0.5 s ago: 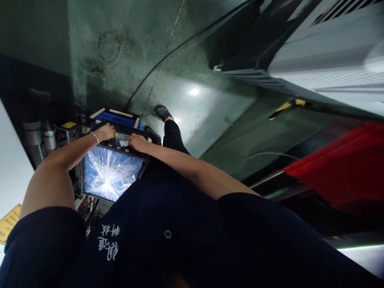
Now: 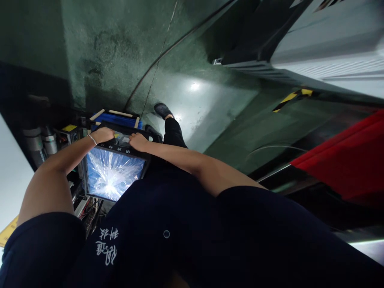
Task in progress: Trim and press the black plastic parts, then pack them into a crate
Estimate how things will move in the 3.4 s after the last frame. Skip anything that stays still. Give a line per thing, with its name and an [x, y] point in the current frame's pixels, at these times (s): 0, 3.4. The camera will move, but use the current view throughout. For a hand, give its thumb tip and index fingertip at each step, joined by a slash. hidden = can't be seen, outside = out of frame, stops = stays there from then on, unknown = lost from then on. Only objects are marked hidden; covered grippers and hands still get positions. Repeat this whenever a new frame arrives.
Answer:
left hand: [112, 137]/[112, 138] [95, 156]/[97, 159]

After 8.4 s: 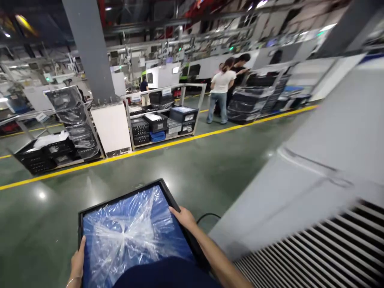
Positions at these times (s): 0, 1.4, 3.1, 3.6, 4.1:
black crate with blue sheet and tied plastic liner: [131, 238] [170, 132] [204, 104] [206, 95] [195, 98]
left hand: [85, 234]/[85, 247] [153, 127]/[152, 131] unknown
right hand: [169, 204]/[174, 210] [194, 130]/[195, 133] [226, 102]/[226, 105] unknown

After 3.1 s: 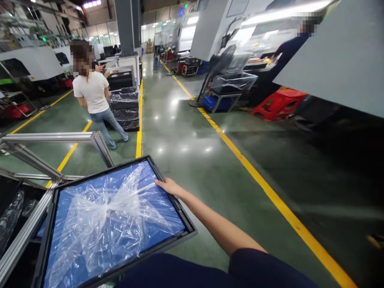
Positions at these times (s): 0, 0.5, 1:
black crate with blue sheet and tied plastic liner: [111, 220] [95, 206] [58, 203]

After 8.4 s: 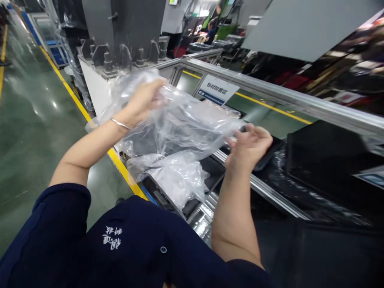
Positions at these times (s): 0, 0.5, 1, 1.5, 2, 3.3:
clear plastic bag: [174, 124] [239, 162] [241, 168] [249, 168] [254, 175] [211, 180]
left hand: [171, 76]/[170, 86] [171, 165]/[168, 150] [203, 178]/[198, 178] [219, 184]/[211, 183] [198, 168]/[192, 169] [200, 167]/[192, 169]
right hand: [234, 132]/[241, 129] [323, 151]/[335, 165] [333, 145]/[334, 155] [356, 146]/[354, 155] [375, 163]/[370, 170] [231, 179]/[233, 180]

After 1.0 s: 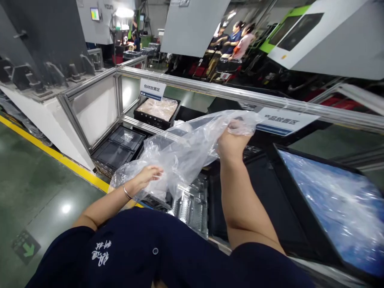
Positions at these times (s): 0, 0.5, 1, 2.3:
clear plastic bag: [183, 152] [187, 150] [191, 154] [169, 169]
left hand: [164, 170]/[160, 171] [175, 171]/[170, 171] [156, 164]/[153, 166] [157, 163]/[153, 166]
right hand: [218, 119]/[222, 126] [227, 117]/[229, 122] [238, 124]/[238, 129] [182, 162]/[183, 162]

